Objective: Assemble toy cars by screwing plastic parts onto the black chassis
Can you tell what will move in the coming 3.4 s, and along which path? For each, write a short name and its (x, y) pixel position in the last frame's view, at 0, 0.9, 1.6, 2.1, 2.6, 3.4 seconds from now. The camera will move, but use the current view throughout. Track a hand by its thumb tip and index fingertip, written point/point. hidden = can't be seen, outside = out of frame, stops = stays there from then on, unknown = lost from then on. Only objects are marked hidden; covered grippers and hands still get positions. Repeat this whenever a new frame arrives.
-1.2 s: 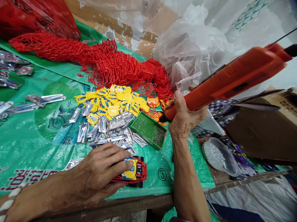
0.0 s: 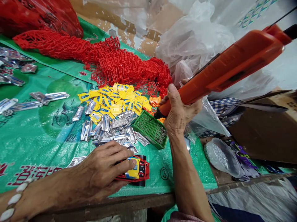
left hand: (127, 175)/(135, 168) (131, 180)/(134, 165) (131, 178)/(135, 165) (137, 186)/(135, 166) (136, 178)/(134, 166) (135, 180)/(134, 165)

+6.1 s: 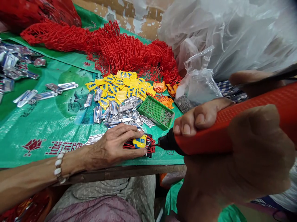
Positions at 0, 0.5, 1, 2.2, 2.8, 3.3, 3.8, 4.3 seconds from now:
orange electric screwdriver: (241, 126) (238, 132) (235, 138) (266, 52) (257, 54) (255, 53) (250, 51) (251, 57)
left hand: (136, 150)/(147, 152) (136, 149)/(146, 152) (139, 151)/(146, 152) (138, 146)/(145, 145) (138, 145)/(144, 144) (136, 145)/(144, 144) (137, 145)/(145, 144) (140, 148)/(146, 130)

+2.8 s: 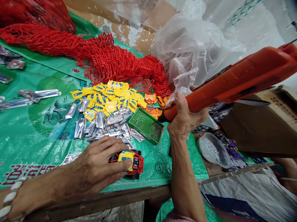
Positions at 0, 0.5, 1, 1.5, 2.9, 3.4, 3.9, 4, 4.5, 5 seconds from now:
orange electric screwdriver: (234, 83) (233, 82) (230, 80) (231, 86) (199, 128) (202, 140) (223, 78) (248, 12) stops
toy car with black chassis and red frame: (126, 163) (126, 163) (126, 163) (123, 165) (123, 165) (122, 166) (123, 165) (122, 163) (126, 159) (124, 169)
left hand: (124, 166)/(131, 165) (121, 166)/(131, 165) (122, 166)/(132, 165) (126, 172)/(134, 149) (127, 172)/(128, 149) (130, 174)/(130, 149) (124, 180)/(131, 154) (123, 175)/(129, 152) (123, 185)/(130, 148) (115, 183)/(133, 153)
right hand: (178, 91)/(191, 88) (178, 91)/(191, 88) (176, 91)/(187, 90) (192, 85)/(208, 82) unknown

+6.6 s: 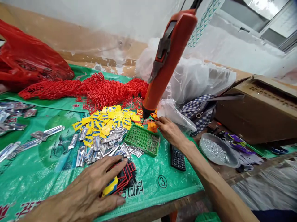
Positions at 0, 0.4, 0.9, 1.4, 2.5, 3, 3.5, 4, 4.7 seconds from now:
orange electric screwdriver: (167, 62) (167, 62) (167, 62) (167, 62) (181, 77) (174, 81) (169, 85) (164, 88) (176, 119)
toy car with black chassis and red frame: (116, 181) (117, 179) (115, 182) (118, 179) (118, 182) (121, 179) (121, 179) (122, 180) (124, 182)
orange plastic hood with blue stripes: (153, 127) (154, 154) (129, 176) (131, 173) (130, 176) (133, 177) stops
left hand: (115, 192)/(127, 163) (118, 188)/(126, 159) (118, 187)/(131, 168) (122, 190)/(132, 168) (129, 186)/(126, 177) (131, 187)/(136, 172) (132, 191)/(135, 173) (129, 191)/(134, 174) (132, 189)/(134, 172)
right hand: (156, 127)/(154, 128) (157, 155)/(158, 159) (132, 177)/(135, 182) (133, 185)/(132, 174) (153, 94)/(156, 91) (145, 98)/(153, 97) (143, 97)/(152, 94) (140, 99)/(148, 97) (163, 101)/(161, 100)

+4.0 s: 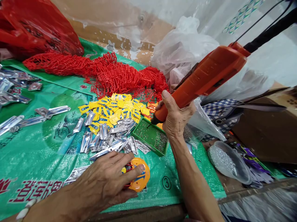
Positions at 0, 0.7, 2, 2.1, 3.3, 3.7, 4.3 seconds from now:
orange electric screwdriver: (200, 81) (226, 125) (241, 156) (241, 155) (225, 131) (219, 127) hidden
left hand: (132, 186)/(140, 171) (136, 186)/(141, 169) (139, 190)/(140, 167) (139, 190)/(139, 167) (138, 191)/(137, 162) (136, 190)/(136, 164) (138, 187)/(137, 162)
right hand: (163, 91)/(172, 89) (226, 100)/(217, 97) unknown

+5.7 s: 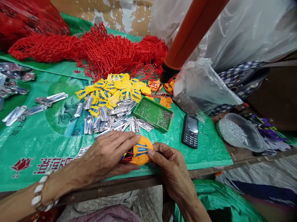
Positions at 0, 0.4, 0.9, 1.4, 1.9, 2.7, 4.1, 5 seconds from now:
orange electric screwdriver: (197, 25) (197, 25) (197, 25) (197, 25) (197, 25) (197, 25) outside (249, 22)
toy car with black chassis and red frame: (130, 153) (128, 152) (105, 136) (112, 147) (113, 155) (111, 159) (126, 156) (127, 151)
orange plastic hood with blue stripes: (142, 150) (139, 151) (119, 109) (129, 122) (130, 135) (129, 146) (139, 155) (139, 149)
left hand: (139, 162)/(141, 140) (131, 159)/(137, 134) (105, 111)/(120, 123) (118, 126)/(127, 127) (116, 134)/(113, 141) (118, 143)/(118, 148) (134, 161)/(139, 140) (133, 148)/(138, 135)
right hand: (147, 153)/(150, 158) (151, 152)/(151, 167) (147, 140)/(137, 139) (131, 128)/(131, 118) (134, 143)/(137, 144) (131, 152)/(139, 156) outside (179, 57)/(191, 69)

